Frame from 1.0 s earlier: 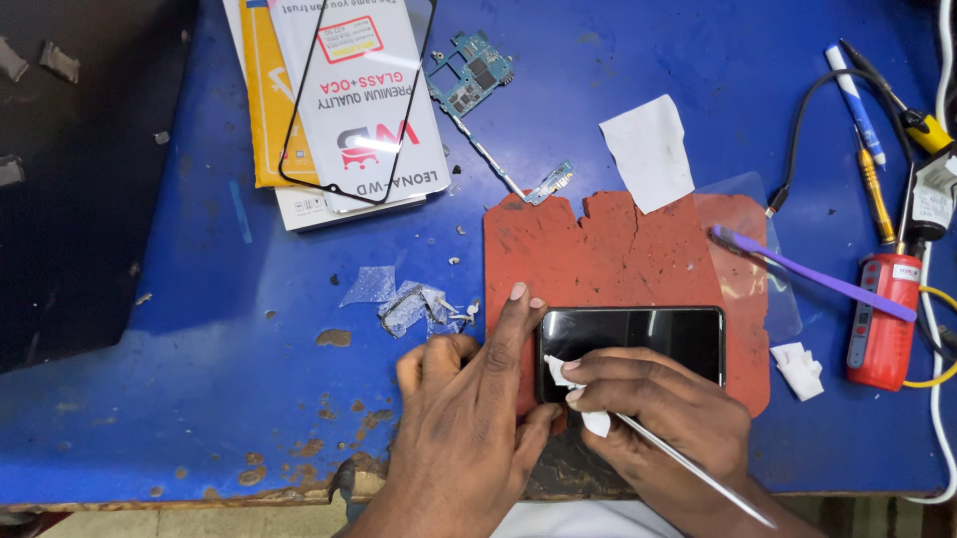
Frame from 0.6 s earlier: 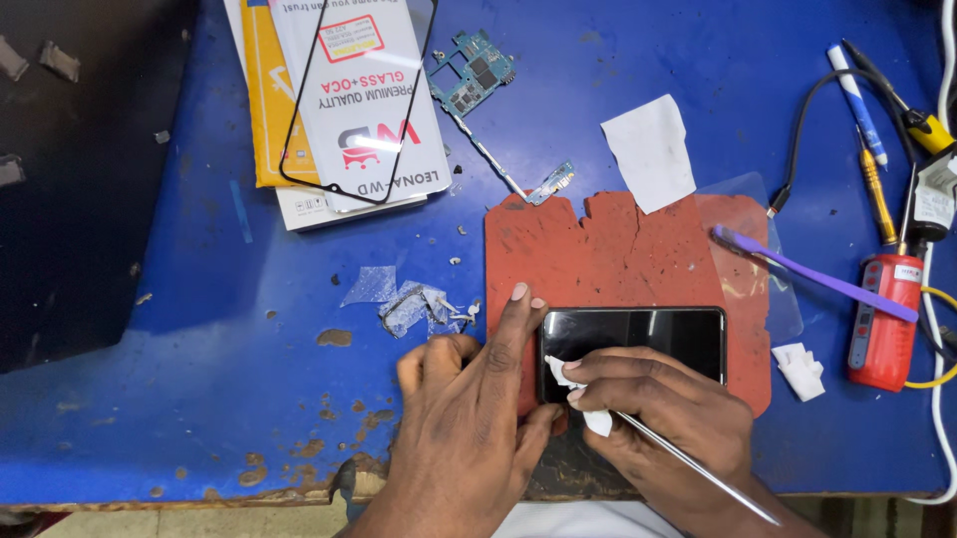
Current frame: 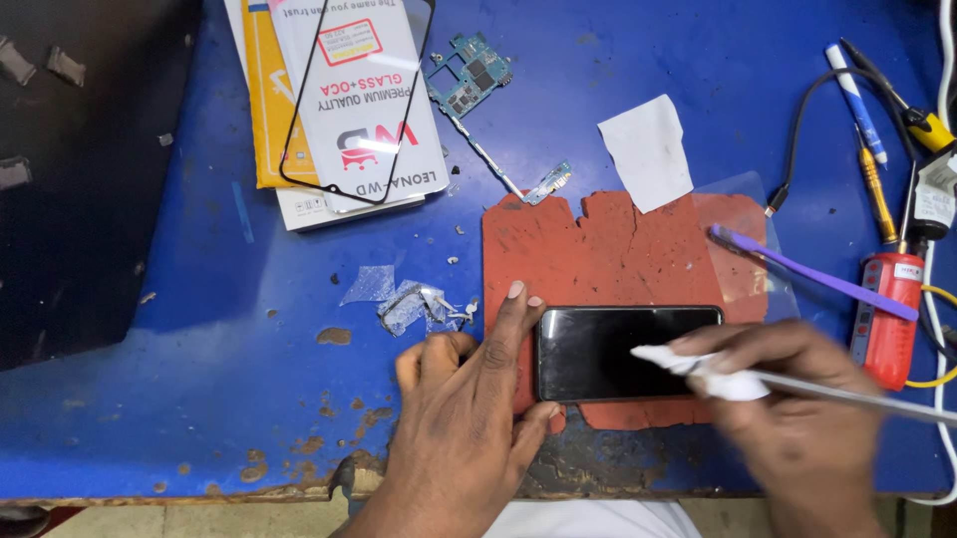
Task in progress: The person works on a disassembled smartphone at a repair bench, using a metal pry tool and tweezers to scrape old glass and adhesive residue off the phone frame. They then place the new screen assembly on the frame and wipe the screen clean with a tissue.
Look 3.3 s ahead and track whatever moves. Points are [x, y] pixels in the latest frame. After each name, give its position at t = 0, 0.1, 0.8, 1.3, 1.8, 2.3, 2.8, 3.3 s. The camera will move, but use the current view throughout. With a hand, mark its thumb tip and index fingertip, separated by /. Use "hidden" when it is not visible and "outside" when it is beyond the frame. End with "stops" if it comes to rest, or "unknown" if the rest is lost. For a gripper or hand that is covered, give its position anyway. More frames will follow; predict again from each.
thin metal pry tool: [830, 395] [870, 370] [780, 299] [758, 282] [758, 282] [758, 282] hidden hidden
small crumpled white tissue: [718, 378] [780, 357] [805, 342] [801, 335] [801, 335] [801, 335] [801, 335] hidden
white rectangular tissue sheet: [646, 152] [646, 152] [646, 152] [646, 152] [644, 157] [671, 183] [629, 241] [626, 237]
left hand: [559, 421]/[510, 289] [558, 420]/[513, 289] [587, 432]/[575, 292] [577, 416]/[586, 299] [379, 435]/[403, 403] [558, 383]/[554, 328] [659, 245]/[651, 239] [662, 200]/[659, 188]
right hand: [704, 372]/[723, 364] [777, 357]/[799, 352] [806, 354]/[808, 310] outside [711, 181]/[729, 163] [768, 212]/[760, 192] [715, 265]/[679, 222] [711, 278]/[715, 254]

